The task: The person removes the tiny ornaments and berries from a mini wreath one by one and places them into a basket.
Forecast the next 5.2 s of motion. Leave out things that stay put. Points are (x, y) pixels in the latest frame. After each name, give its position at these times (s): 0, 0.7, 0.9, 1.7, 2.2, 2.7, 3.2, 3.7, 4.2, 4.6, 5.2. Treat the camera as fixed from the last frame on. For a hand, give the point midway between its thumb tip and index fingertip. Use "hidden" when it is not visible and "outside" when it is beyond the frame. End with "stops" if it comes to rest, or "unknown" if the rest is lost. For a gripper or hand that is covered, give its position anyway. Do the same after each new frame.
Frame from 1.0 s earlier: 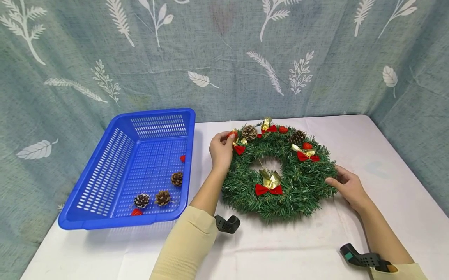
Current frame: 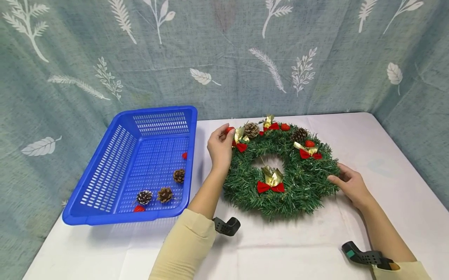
small red berry ornament: (230, 130) (242, 126) (242, 127) (234, 141) (207, 150) (186, 159) (171, 171) (175, 182) (178, 190) (169, 204) (169, 204)
left hand: (223, 126) (235, 124) (234, 125) (226, 141) (200, 151) (178, 161) (164, 170) (169, 183) (172, 187) (171, 183) (173, 176)

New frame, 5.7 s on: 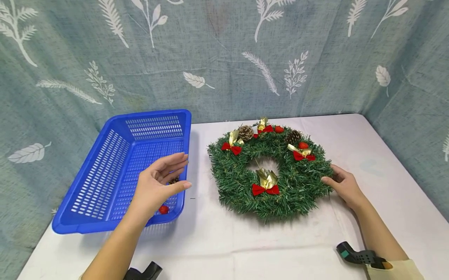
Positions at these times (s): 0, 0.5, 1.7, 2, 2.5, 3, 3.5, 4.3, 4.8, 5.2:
gold-tipped pine cone: (246, 133) (246, 133) (246, 133) (246, 133) (246, 133) (243, 130) (243, 130) (239, 124) (235, 118) (235, 114)
left hand: (179, 168) (200, 161) (237, 119) (240, 114) (240, 120) (240, 128) (241, 128) (237, 122) (233, 117) (234, 114)

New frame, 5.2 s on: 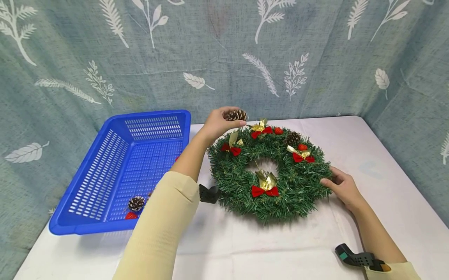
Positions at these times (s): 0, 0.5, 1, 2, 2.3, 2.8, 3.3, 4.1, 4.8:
gold-tipped pine cone: (235, 115) (229, 110) (205, 113) (164, 125) (163, 132) (164, 145) (163, 162) stops
left hand: (234, 115) (227, 113) (204, 114) (162, 127) (160, 132) (162, 146) (160, 145) (159, 127) (172, 113)

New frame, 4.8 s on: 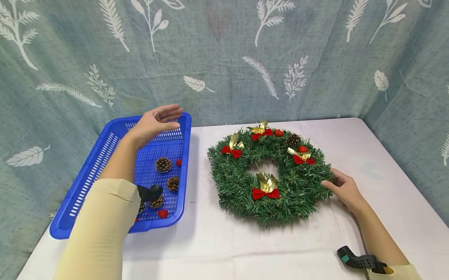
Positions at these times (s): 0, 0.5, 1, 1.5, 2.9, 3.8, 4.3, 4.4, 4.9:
left hand: (173, 116) (189, 107) (213, 109) (239, 115) (272, 131) (272, 135) (274, 136) (274, 133) (266, 128)

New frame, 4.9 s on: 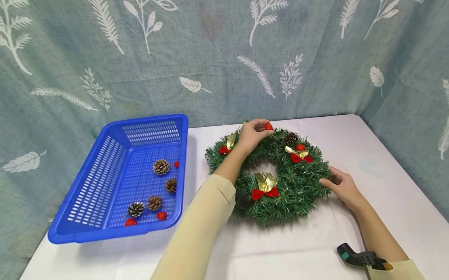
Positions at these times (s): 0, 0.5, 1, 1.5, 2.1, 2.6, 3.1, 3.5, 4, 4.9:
small red berry ornament: (269, 127) (259, 126) (255, 125) (245, 129) (228, 124) (207, 131) (180, 135) (163, 135) (164, 143) (168, 185)
left hand: (263, 127) (254, 125) (249, 125) (239, 129) (223, 125) (201, 129) (176, 135) (159, 135) (158, 143) (171, 143)

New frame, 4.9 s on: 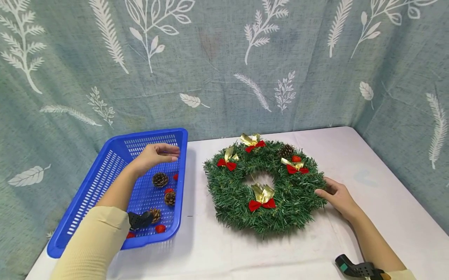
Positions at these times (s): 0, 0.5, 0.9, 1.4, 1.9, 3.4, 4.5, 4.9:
left hand: (171, 154) (169, 145) (167, 136) (170, 127) (186, 118) (259, 124) (282, 141) (282, 147)

